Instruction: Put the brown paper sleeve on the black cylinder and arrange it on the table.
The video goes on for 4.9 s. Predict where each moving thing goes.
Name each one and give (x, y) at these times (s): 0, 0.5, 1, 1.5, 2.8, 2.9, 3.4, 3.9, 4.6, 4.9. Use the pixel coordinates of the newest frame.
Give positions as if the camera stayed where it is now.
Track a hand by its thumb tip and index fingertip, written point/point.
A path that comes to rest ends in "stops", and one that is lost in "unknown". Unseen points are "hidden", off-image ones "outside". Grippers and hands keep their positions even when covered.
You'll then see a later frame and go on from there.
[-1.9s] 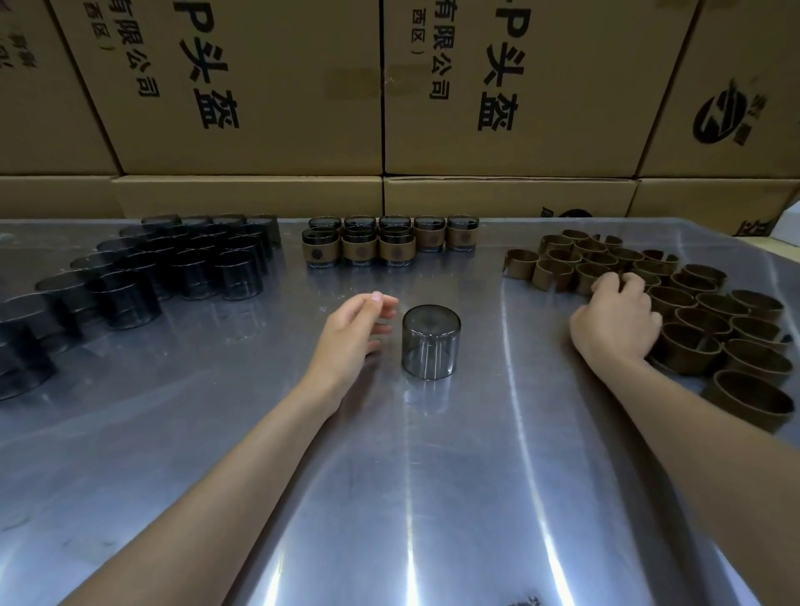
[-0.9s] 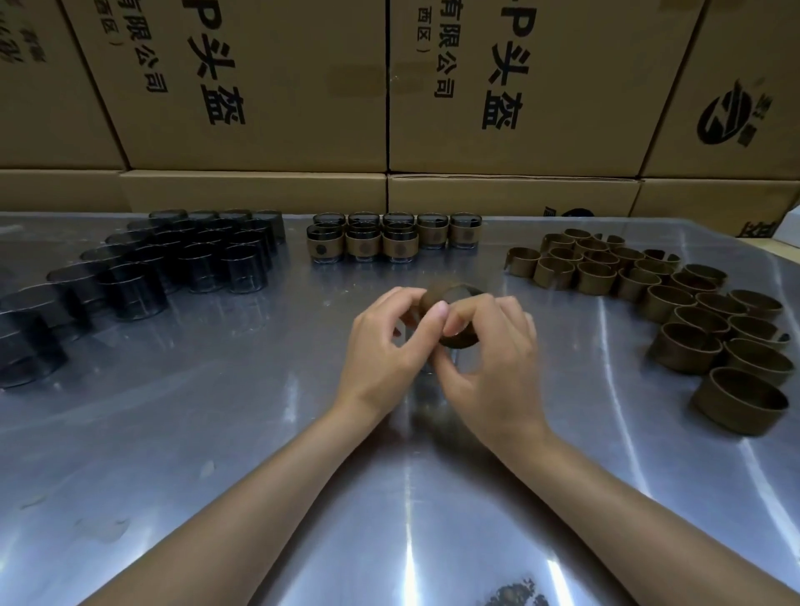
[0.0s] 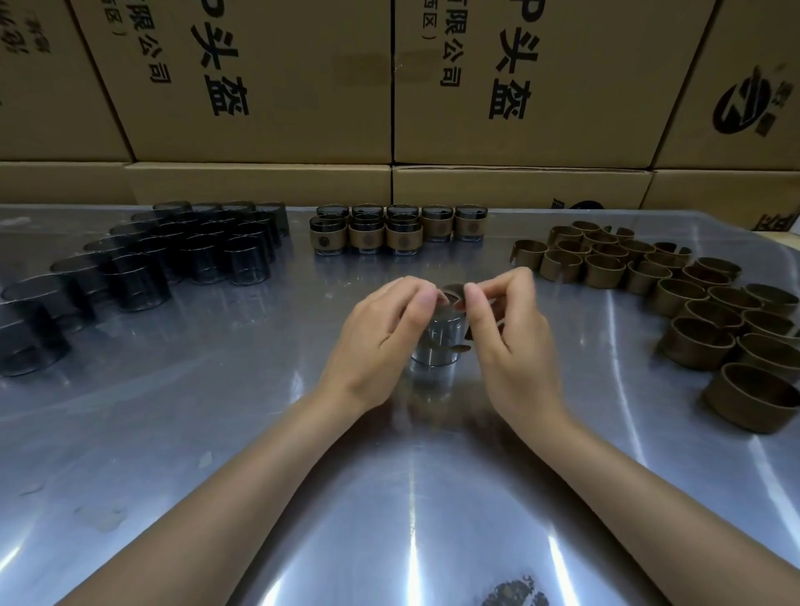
smoky black cylinder cup: (438, 332) (438, 332) (438, 332) (435, 333) (455, 323) (459, 325) (436, 319) (453, 314) (454, 359) (464, 364)
brown paper sleeve: (458, 312) (443, 302) (446, 305) (444, 303) (459, 293) (463, 306) (436, 307) (454, 314) (454, 338) (464, 352)
left hand: (428, 283)/(442, 308) (421, 290)/(436, 290) (432, 294)/(447, 293) (440, 301)/(451, 297) (425, 277)/(443, 286) (426, 288)/(440, 290) (415, 273)/(427, 273) (435, 305)/(463, 302) (398, 266)/(454, 321) (425, 265)/(442, 345)
right hand: (466, 285)/(473, 296) (470, 285)/(444, 282) (468, 288)/(440, 290) (462, 299)/(435, 294) (480, 280)/(448, 283) (489, 288)/(454, 287) (462, 295)/(425, 301) (491, 308)/(435, 305) (480, 268)/(457, 333) (517, 261)/(489, 345)

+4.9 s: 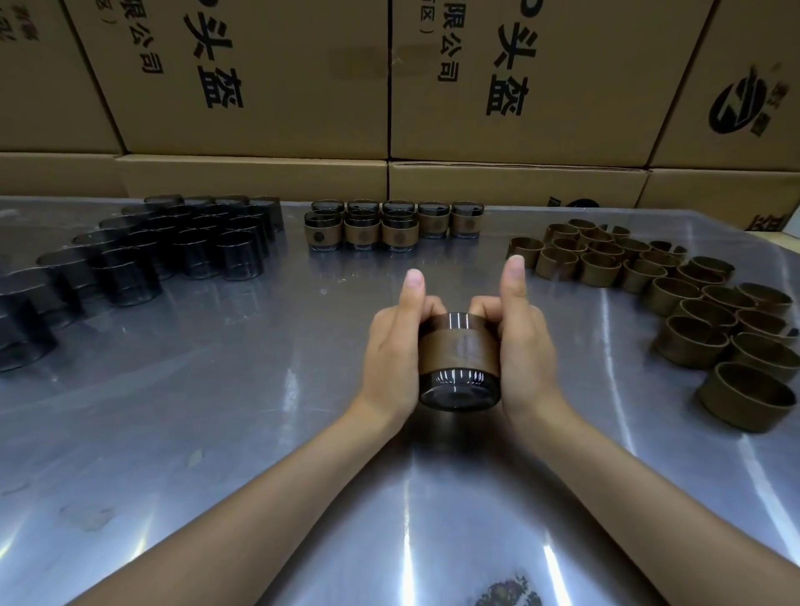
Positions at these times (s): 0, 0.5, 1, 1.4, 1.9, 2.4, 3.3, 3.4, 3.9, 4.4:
smoky black cylinder cup: (459, 362) (463, 370) (464, 355) (461, 304) (445, 239) (440, 231) stops
brown paper sleeve: (459, 350) (463, 353) (461, 351) (460, 312) (446, 243) (441, 233) stops
left hand: (421, 262)/(437, 342) (434, 278)/(431, 343) (493, 355)/(462, 340) (471, 322)/(458, 300) (450, 250)/(438, 225) (444, 237)/(432, 220) (439, 240)/(409, 207) (439, 240)/(409, 207) (425, 265)/(414, 254) (220, 297)/(179, 264)
right hand: (513, 258)/(485, 343) (492, 255)/(491, 335) (487, 267)/(474, 344) (501, 282)/(479, 293) (452, 309)/(445, 317) (445, 312)/(438, 319) (443, 313)/(437, 323) (445, 315)/(439, 324) (442, 324)/(441, 339) (441, 330)/(436, 344)

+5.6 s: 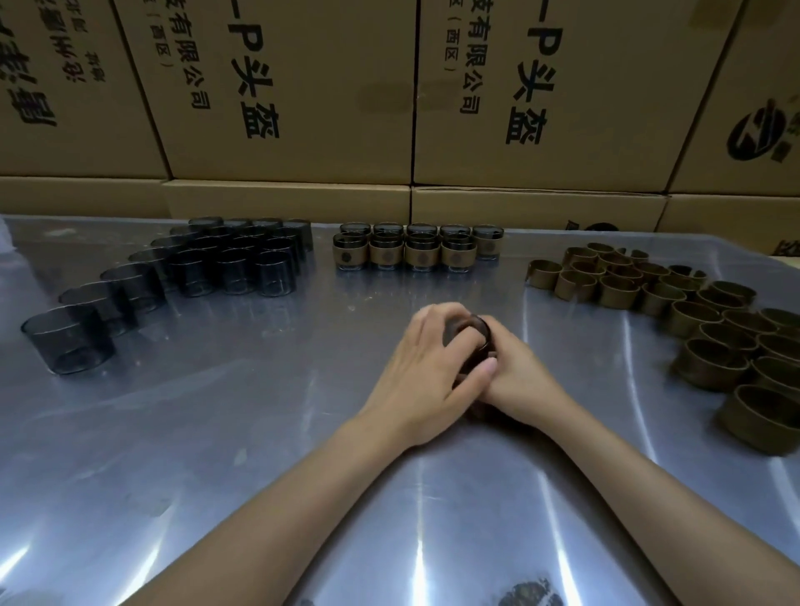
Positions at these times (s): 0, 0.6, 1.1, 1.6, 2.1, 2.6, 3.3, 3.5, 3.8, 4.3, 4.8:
smoky black cylinder cup: (469, 344) (455, 340) (470, 335) (472, 332) (443, 349) (456, 334) (450, 338) (439, 343) (455, 332) (462, 336) (447, 360)
left hand: (490, 360)/(479, 347) (498, 350)/(453, 319) (437, 307)/(467, 303) (482, 351)/(467, 306) (423, 300)/(445, 324) (417, 304)/(456, 332) (435, 299)/(451, 304) (463, 317)/(444, 293) (490, 352)/(451, 296) (437, 320)/(453, 306) (458, 319)/(445, 326)
right hand: (450, 374)/(448, 332) (433, 375)/(446, 312) (434, 374)/(458, 315) (443, 364)/(460, 316) (411, 385)/(433, 320) (414, 362)/(451, 306) (416, 371)/(442, 306) (417, 377)/(431, 310) (437, 367)/(444, 306) (432, 375)/(445, 302) (416, 393)/(430, 303)

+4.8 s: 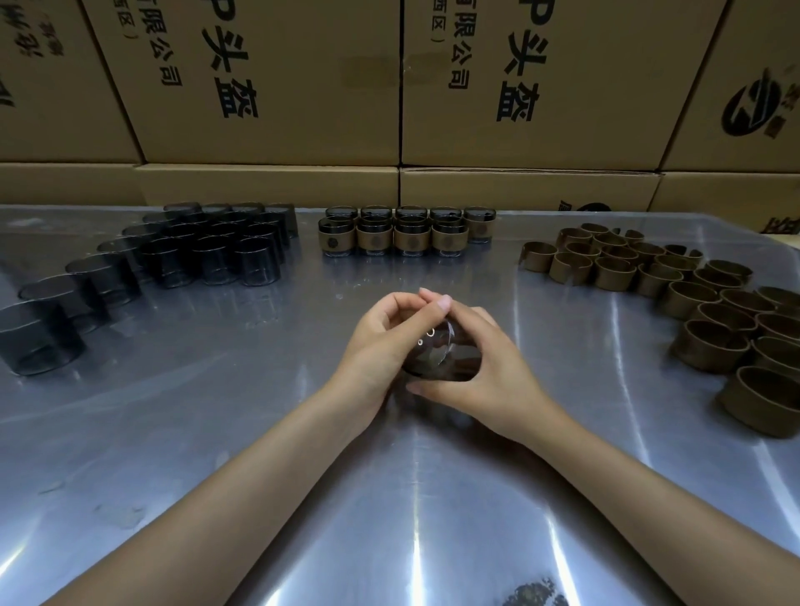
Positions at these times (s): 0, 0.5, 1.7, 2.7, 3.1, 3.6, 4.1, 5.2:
smoky black cylinder cup: (440, 349) (434, 309) (450, 321) (456, 323) (451, 335) (457, 340) (454, 340) (450, 355)
brown paper sleeve: (711, 346) (711, 346) (711, 346) (711, 346) (711, 346) (711, 346) (573, 329) (450, 325)
left hand: (451, 306)/(438, 313) (427, 300)/(424, 293) (436, 311)/(425, 289) (468, 344)/(438, 290) (463, 354)/(440, 296) (467, 351)/(439, 296) (459, 350)/(440, 303) (454, 333)/(452, 262)
right hand: (408, 385)/(422, 289) (456, 310)/(455, 281) (464, 337)/(459, 287) (444, 367)/(453, 303) (438, 365)/(462, 314) (571, 316)/(590, 274) (554, 333)/(545, 290) (445, 335)/(424, 275)

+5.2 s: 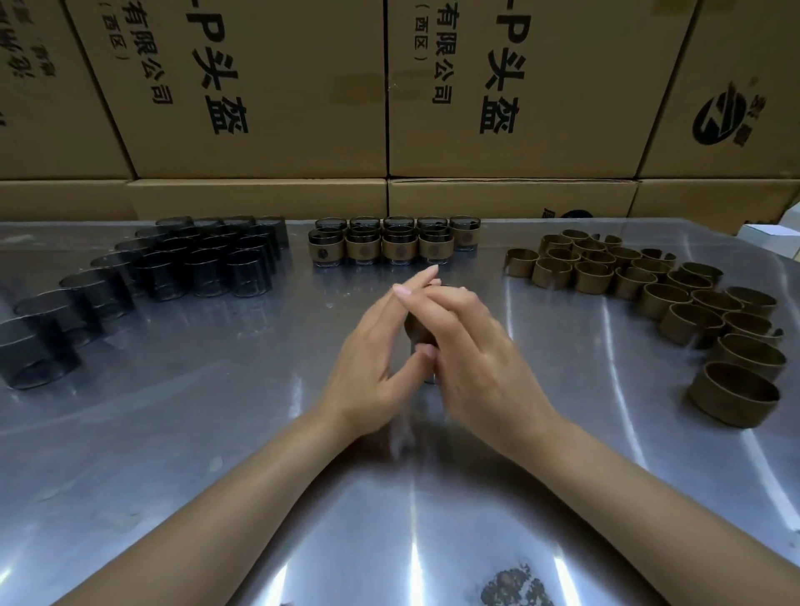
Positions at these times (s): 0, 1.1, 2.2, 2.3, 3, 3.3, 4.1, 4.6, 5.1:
smoky black cylinder cup: (425, 356) (425, 356) (438, 354) (439, 355) (441, 333) (447, 328) (434, 326) (452, 328) (444, 331)
brown paper sleeve: (422, 327) (448, 334) (441, 325) (443, 325) (440, 302) (446, 295) (442, 310) (452, 325) (444, 329)
left hand: (435, 337)/(432, 271) (445, 323)/(444, 272) (449, 332)/(448, 308) (450, 333)/(450, 310) (424, 299)/(441, 304) (421, 293)/(453, 301) (437, 308)/(415, 286) (431, 329)/(461, 335) (404, 282)/(460, 321)
right hand: (427, 340)/(404, 283) (458, 304)/(442, 286) (456, 309)/(429, 305) (456, 312)/(436, 299) (453, 293)/(425, 295) (468, 288)/(444, 284) (464, 293)/(424, 319) (491, 312)/(439, 316) (481, 308)/(440, 312)

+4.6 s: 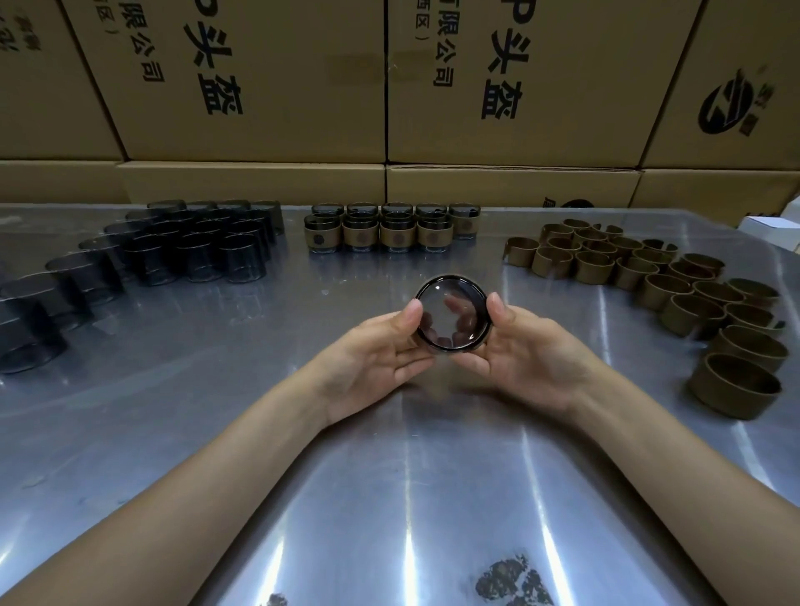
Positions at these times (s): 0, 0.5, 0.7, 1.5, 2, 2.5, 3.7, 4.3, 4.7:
smoky black cylinder cup: (451, 314) (443, 317) (407, 340) (454, 372) (464, 344) (481, 262) (473, 229) stops
brown paper sleeve: (451, 310) (443, 315) (414, 320) (452, 355) (462, 345) (482, 267) (474, 232) stops
left hand: (430, 315)/(460, 323) (402, 266)/(459, 308) (371, 262)/(428, 309) (410, 283)/(426, 344) (476, 353)/(458, 336) (477, 272)/(470, 249) (472, 235)/(463, 209) (427, 320)/(425, 302) (173, 331)/(118, 299)
right hand: (492, 298)/(438, 303) (481, 294)/(438, 299) (425, 319)/(408, 305) (478, 267)/(469, 341) (474, 278)/(489, 338) (452, 309)/(447, 319) (447, 321)/(446, 335) stops

